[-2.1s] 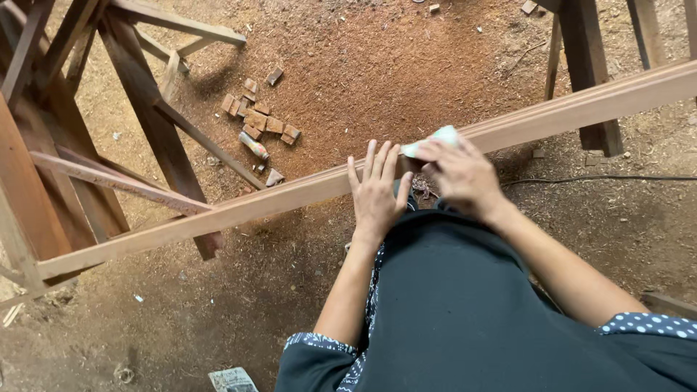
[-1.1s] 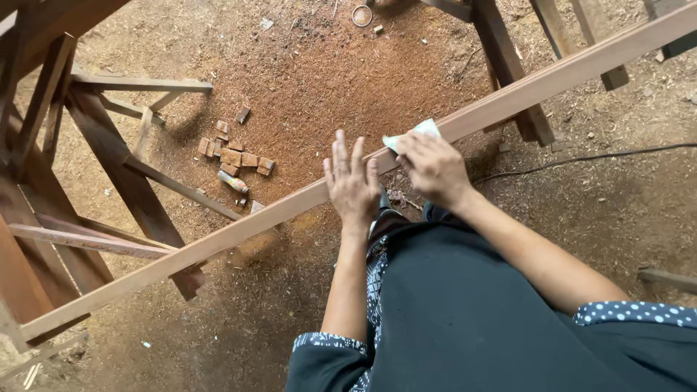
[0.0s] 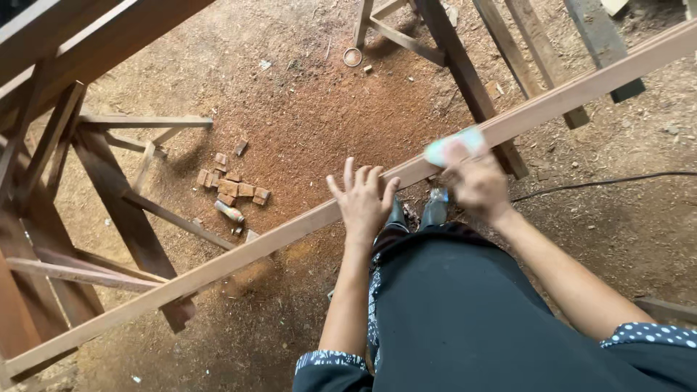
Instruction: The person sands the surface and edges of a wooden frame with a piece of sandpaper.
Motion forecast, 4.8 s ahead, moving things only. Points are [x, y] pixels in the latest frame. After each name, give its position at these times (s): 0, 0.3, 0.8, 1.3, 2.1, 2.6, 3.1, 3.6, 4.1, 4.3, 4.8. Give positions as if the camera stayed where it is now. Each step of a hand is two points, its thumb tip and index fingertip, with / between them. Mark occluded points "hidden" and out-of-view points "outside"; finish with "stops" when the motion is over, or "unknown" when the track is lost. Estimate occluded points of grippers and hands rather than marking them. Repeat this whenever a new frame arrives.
pale green sandpaper: [454, 147] [459, 141] [445, 146] [479, 127] [460, 138] [485, 122] [431, 159] [473, 131] [457, 134] [447, 146] [440, 152]
left hand: [397, 181]/[378, 171] [402, 165]/[393, 167] [400, 163]/[393, 166] [399, 164]/[392, 166] [401, 163]/[393, 165] [401, 163]/[393, 165] [401, 161]/[393, 161] [402, 163]/[394, 166] stops
right hand: [452, 166]/[453, 141] [457, 154]/[455, 139] [442, 172]/[440, 154] [464, 150]/[463, 134] [452, 161]/[451, 144] [464, 143]/[458, 134] [435, 174]/[433, 156] [454, 154]/[451, 136] [450, 158]/[452, 137] [442, 173]/[438, 150] [428, 178]/[426, 152]

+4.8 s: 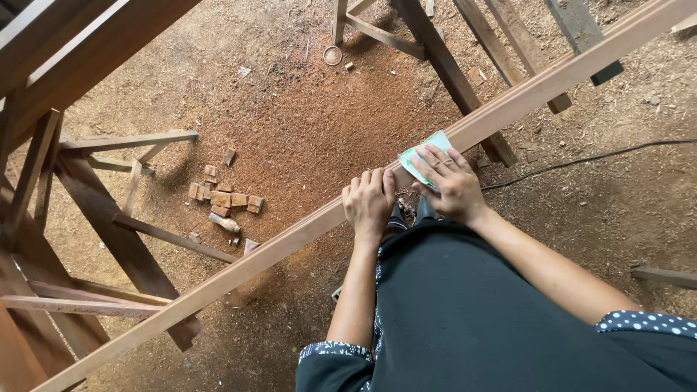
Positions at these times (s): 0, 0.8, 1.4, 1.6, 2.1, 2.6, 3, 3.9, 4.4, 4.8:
pale green sandpaper: [426, 157] [417, 156] [421, 154] [478, 112] [424, 156] [473, 123] [440, 134] [530, 81] [499, 102] [474, 124]
left hand: [389, 172]/[381, 175] [388, 171]/[380, 174] [389, 172]/[381, 174] [387, 170]/[381, 173] [388, 172]/[381, 175] [388, 173]/[381, 176] [387, 171]/[380, 166] [439, 137]/[427, 144] stops
right hand: [417, 184]/[412, 158] [421, 174]/[415, 161] [432, 168]/[416, 158] [453, 139]/[445, 129] [424, 176]/[417, 165] [444, 147]/[442, 137] [428, 159]/[424, 142] [514, 96]/[506, 95] [477, 120]/[473, 117] [469, 153]/[459, 133]

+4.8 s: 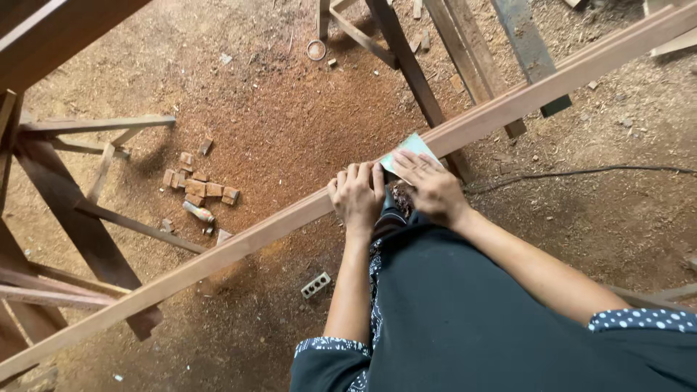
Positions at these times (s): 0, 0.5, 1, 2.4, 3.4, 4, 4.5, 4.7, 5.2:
pale green sandpaper: [409, 155] [442, 130] [449, 131] [541, 87] [603, 47] outside [615, 55] [662, 31] [599, 66]
left hand: [378, 165]/[371, 167] [375, 171]/[369, 163] [421, 153]/[408, 133] [482, 109]/[466, 115] [531, 88]/[505, 84] [572, 64]/[551, 74] [569, 65]/[548, 76] [567, 67]/[546, 78] [518, 83]/[503, 89]
right hand: [404, 182]/[394, 162] [425, 155]/[424, 136] [441, 161]/[436, 141] [527, 118]/[520, 97] [594, 82]/[587, 58] [670, 13]/[657, 12] [613, 80]/[602, 60] [633, 71]/[631, 45] [589, 95]/[581, 74]

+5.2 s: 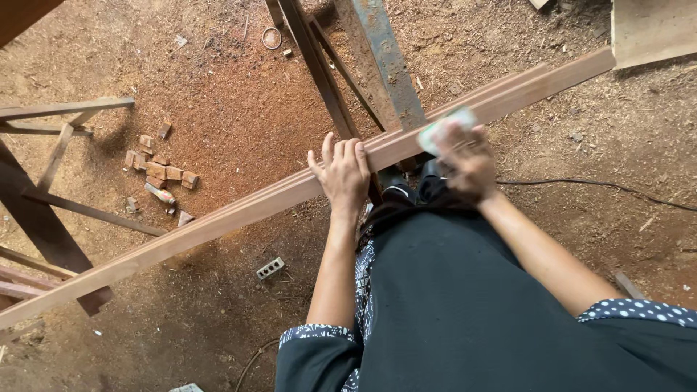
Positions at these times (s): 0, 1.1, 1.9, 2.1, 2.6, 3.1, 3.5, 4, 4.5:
pale green sandpaper: [446, 130] [445, 115] [580, 60] [589, 48] [534, 74] [542, 93] [514, 90] [435, 106] [486, 99]
left hand: [359, 144]/[358, 143] [372, 173]/[360, 149] [461, 101]/[442, 87] [455, 104]/[440, 102] [446, 96]/[437, 97] [437, 95]/[433, 99] [423, 128]/[393, 111] [498, 87]/[480, 127] [530, 68]/[520, 107]
right hand: [437, 156]/[432, 134] [423, 131]/[424, 125] [557, 98]/[560, 70] [570, 93]/[563, 79] [560, 99]/[526, 86] [584, 80]/[548, 109] [548, 85]/[516, 104] [468, 99]/[444, 119] [519, 64]/[507, 97]

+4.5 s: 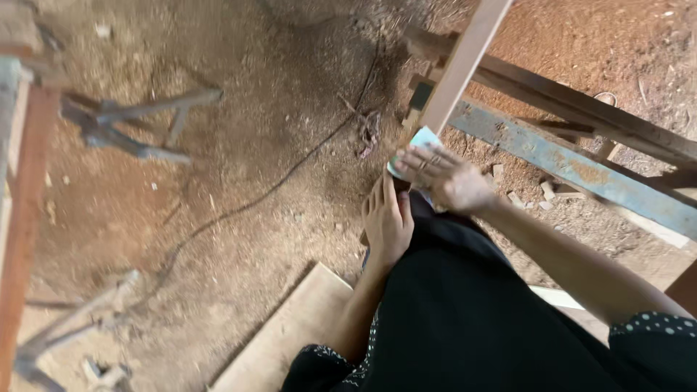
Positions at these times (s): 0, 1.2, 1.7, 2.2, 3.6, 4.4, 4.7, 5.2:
pale green sandpaper: [415, 150] [491, 112] [546, 122] [507, 108] [541, 127] [601, 152] [669, 173] [616, 153]
left hand: [404, 191]/[385, 166] [449, 132]/[434, 101] [474, 107]/[472, 82] [478, 107]/[473, 84] [487, 112]/[489, 91] [504, 137]/[513, 106] [528, 142]/[538, 114] [535, 151]/[535, 120]
right hand: [415, 187]/[402, 162] [468, 143]/[470, 115] [511, 146]/[517, 117] [488, 121]/[499, 100] [511, 149]/[525, 121] [566, 162]/[587, 142] [634, 173]/[659, 159] [589, 168]/[599, 149]

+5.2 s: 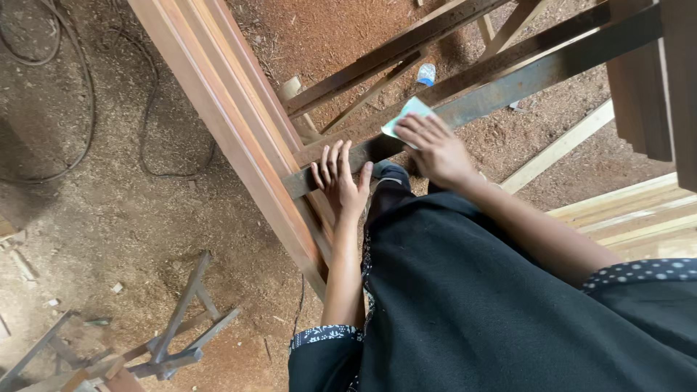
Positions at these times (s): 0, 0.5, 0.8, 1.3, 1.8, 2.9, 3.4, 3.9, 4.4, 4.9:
pale green sandpaper: [409, 120] [470, 99] [490, 89] [462, 111] [560, 46] [542, 60] [533, 65] [562, 54] [434, 129] [461, 96]
left hand: [368, 162]/[346, 142] [369, 163]/[347, 143] [384, 160]/[359, 135] [416, 144]/[394, 118] [450, 126]/[424, 99] [457, 130]/[434, 104] [457, 128]/[433, 99] [420, 153]/[400, 127] [399, 165]/[378, 139] [381, 163]/[364, 139]
right hand: [404, 147]/[397, 128] [455, 127]/[457, 98] [474, 114]/[477, 87] [455, 141]/[447, 121] [539, 74]/[543, 45] [546, 85]/[537, 66] [542, 84]/[534, 62] [547, 80]/[550, 52] [451, 138]/[437, 124] [458, 123]/[446, 103]

